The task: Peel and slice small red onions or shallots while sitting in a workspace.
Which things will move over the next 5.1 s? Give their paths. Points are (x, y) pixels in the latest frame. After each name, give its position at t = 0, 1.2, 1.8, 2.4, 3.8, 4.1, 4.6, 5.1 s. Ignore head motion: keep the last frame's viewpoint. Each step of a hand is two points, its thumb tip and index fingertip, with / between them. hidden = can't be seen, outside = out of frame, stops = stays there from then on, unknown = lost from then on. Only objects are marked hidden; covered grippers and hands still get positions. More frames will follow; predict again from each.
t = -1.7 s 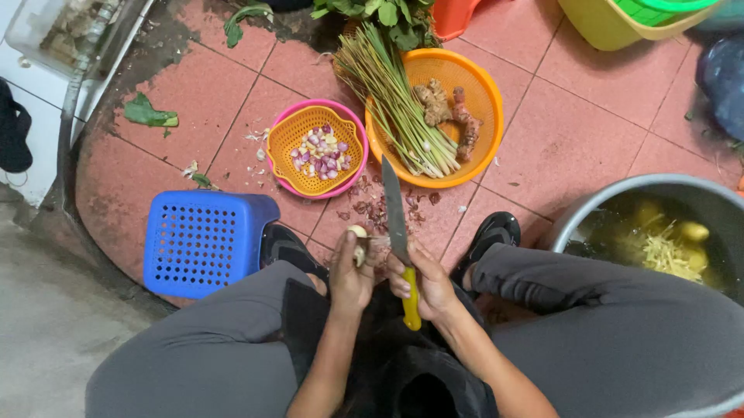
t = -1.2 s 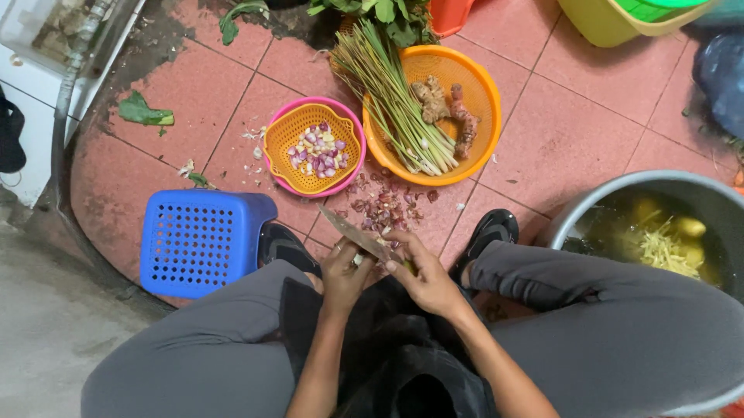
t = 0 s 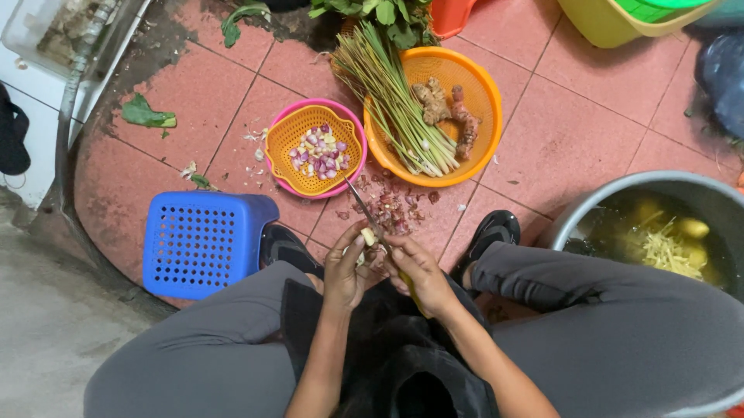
yellow-handled knife: (379, 235) (422, 228) (408, 223) (433, 225) (397, 233) (424, 226) (388, 228) (409, 234)
left hand: (363, 238)/(364, 222) (397, 242)/(395, 221) (399, 253)/(396, 231) (404, 242)/(398, 232) (396, 238)/(384, 227) (385, 234)/(382, 225) (388, 242)/(387, 234) (387, 241)/(387, 227)
right hand: (398, 251)/(384, 238) (398, 236)/(400, 235) (402, 242)/(405, 235) (408, 234)/(403, 229) (411, 241)/(401, 233) (431, 224)/(419, 212) (406, 246)/(395, 230) (422, 233)/(412, 232)

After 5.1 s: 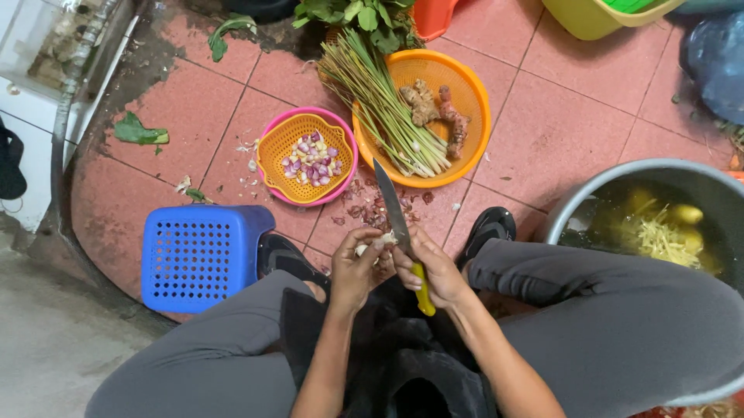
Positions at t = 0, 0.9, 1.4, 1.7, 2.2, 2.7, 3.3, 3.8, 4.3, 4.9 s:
yellow-handled knife: (402, 238) (393, 242) (397, 240) (382, 234) (394, 240) (392, 239) (379, 234) (417, 239) (413, 233) (424, 226)
small garlic clove: (387, 237) (388, 235) (379, 234) (381, 240) (381, 233) (375, 232) (371, 232) hidden hidden hidden
garlic clove: hidden hidden hidden hidden hidden hidden hidden hidden (353, 223) (398, 227)
plump garlic clove: hidden hidden hidden hidden hidden hidden hidden hidden (362, 228) (407, 230)
left hand: (381, 246)/(380, 232) (389, 247)/(379, 234) (381, 239)/(377, 231) (381, 241)/(372, 236) (376, 239)/(373, 229) (380, 241)/(374, 229) (375, 239)/(366, 228) (310, 197)/(296, 185) (351, 223)/(351, 210) (393, 236)/(391, 223)
right hand: (414, 236)/(405, 235) (401, 247)/(390, 228) (408, 238)/(391, 229) (397, 250)/(387, 230) (405, 238)/(389, 225) (403, 241)/(390, 225) (398, 250)/(384, 229) (425, 234)/(404, 239) (393, 251)/(403, 221) (405, 234)/(407, 221)

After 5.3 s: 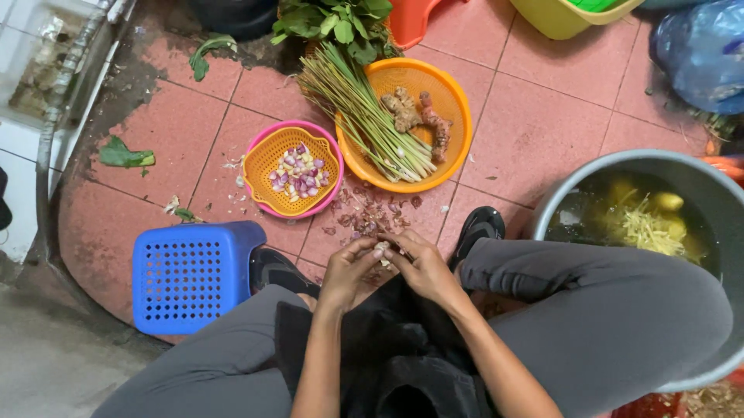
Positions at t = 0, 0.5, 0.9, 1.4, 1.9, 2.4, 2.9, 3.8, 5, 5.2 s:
yellow-handled knife: (395, 245) (408, 230) (426, 227) (456, 235) (384, 234) (367, 242) (385, 242) (362, 248) (387, 239) (389, 240)
garlic clove: (380, 248) (382, 243) (359, 249) (391, 274) (381, 246) (373, 258) (370, 250) hidden (373, 241) (357, 243)
plump garlic clove: (386, 254) (389, 239) (394, 237) (392, 256) (364, 253) (359, 274) (345, 272) (342, 260) (352, 264) hidden
left hand: (378, 253)/(376, 241) (381, 246)/(379, 237) (376, 254)/(368, 241) (384, 256)/(385, 261) (384, 248)/(375, 238) (372, 251)/(372, 256) (373, 253)/(367, 253) (366, 252)/(361, 246) (382, 255)/(370, 238) (354, 247)/(356, 237)
right hand: (385, 255)/(379, 236) (387, 246)/(388, 238) (394, 241)/(392, 230) (429, 231)/(435, 209) (403, 254)/(387, 232) (388, 263)/(379, 245) (397, 249)/(390, 234) (381, 269)/(373, 241) (400, 244)/(383, 239) (404, 245)/(388, 237)

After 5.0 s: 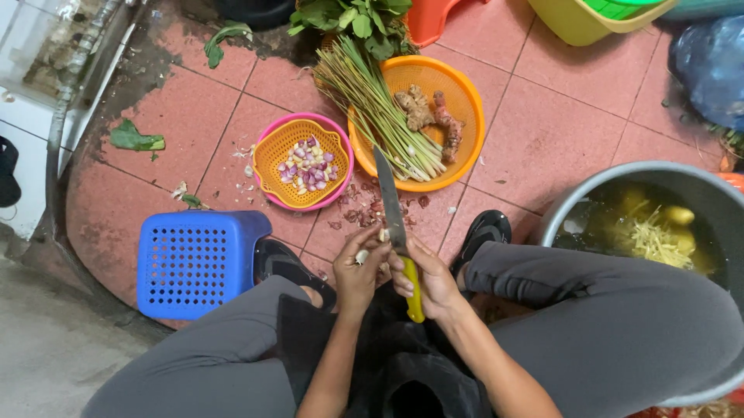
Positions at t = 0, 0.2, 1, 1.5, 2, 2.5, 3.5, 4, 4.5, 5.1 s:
yellow-handled knife: (398, 233) (400, 234) (384, 232) (368, 238) (394, 230) (409, 226) (410, 233) (418, 226) (395, 226) (381, 233)
garlic clove: (384, 235) (367, 236) (376, 237) (381, 233) (383, 236) (305, 185) hidden hidden hidden hidden
plump garlic clove: (362, 257) hidden hidden hidden hidden hidden (387, 234) (394, 237) (380, 229) (381, 243)
left hand: (392, 249)/(381, 232) (363, 240)/(365, 229) (371, 237)/(368, 231) (374, 243)/(370, 241) (382, 241)/(383, 233) (302, 187)/(296, 188) (391, 240)/(388, 226) (392, 239)/(392, 233) (371, 234)/(374, 220) (379, 242)/(377, 236)
right hand: (411, 239)/(393, 233) (415, 240)/(399, 231) (404, 253)/(398, 224) (383, 263)/(387, 232) (409, 236)/(396, 235) (423, 231)/(412, 226) (396, 239)/(394, 264) (401, 241)/(398, 240) (411, 240)/(399, 219) (395, 252)/(390, 230)

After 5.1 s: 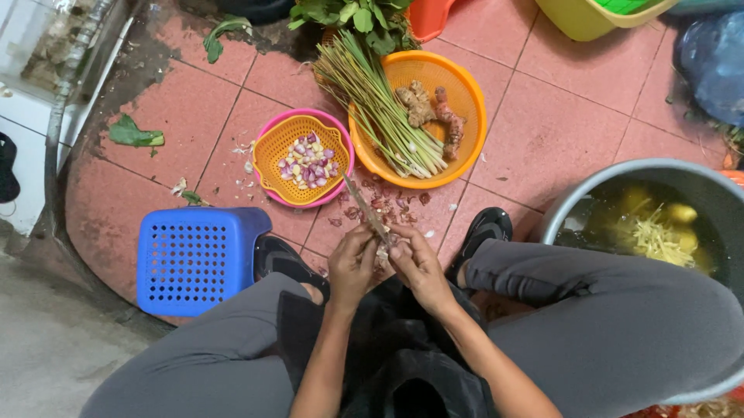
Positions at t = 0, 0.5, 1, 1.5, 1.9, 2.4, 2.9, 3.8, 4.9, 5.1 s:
yellow-handled knife: (380, 231) (383, 228) (391, 234) (373, 239) (370, 237) (406, 228) (367, 239) (368, 241) (391, 221) (387, 226)
plump garlic clove: (380, 242) (384, 241) (376, 228) (366, 228) (358, 228) (347, 227) hidden hidden (376, 233) (368, 230)
left hand: (378, 240)/(376, 234) (383, 243)/(378, 237) (376, 236)/(369, 222) (384, 250)/(377, 234) (382, 252)/(377, 249) (345, 229)/(344, 215) (374, 243)/(369, 232) (378, 245)/(371, 240) (378, 243)/(374, 227) (364, 238)/(361, 223)
right hand: (395, 250)/(389, 228) (398, 249)/(395, 234) (404, 244)/(393, 233) (390, 257)/(394, 225) (385, 259)/(383, 234) (414, 231)/(405, 226) (382, 262)/(377, 230) (386, 261)/(382, 235) (411, 239)/(410, 227) (407, 246)/(402, 229)

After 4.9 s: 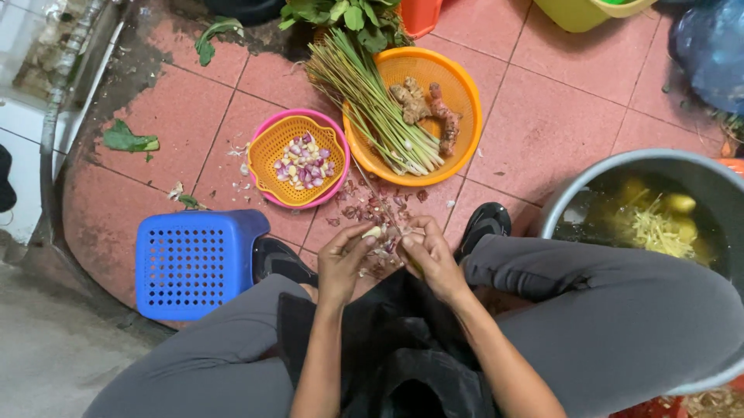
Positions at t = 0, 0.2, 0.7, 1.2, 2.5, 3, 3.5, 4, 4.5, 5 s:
yellow-handled knife: (388, 219) (384, 225) (360, 236) (381, 228) (437, 227) (453, 220) (396, 227) (373, 231) (398, 234) (387, 230)
yellowish garlic clove: hidden hidden hidden hidden hidden (409, 155) (384, 229) (383, 231) (382, 234) (370, 236)
left hand: (376, 242)/(371, 226) (361, 237)/(358, 222) (366, 235)/(360, 235) (367, 233)/(364, 235) (406, 162)/(407, 157) (412, 165)/(412, 150) (378, 235)/(379, 221) (381, 244)/(373, 233) (384, 247)/(378, 231) (373, 246)/(361, 229)
right hand: (408, 238)/(407, 225) (404, 244)/(399, 227) (379, 259)/(377, 223) (400, 245)/(386, 230) (412, 239)/(408, 230) (436, 226)/(426, 219) (411, 244)/(399, 218) (386, 256)/(385, 232) (414, 239)/(404, 239) (406, 251)/(393, 232)

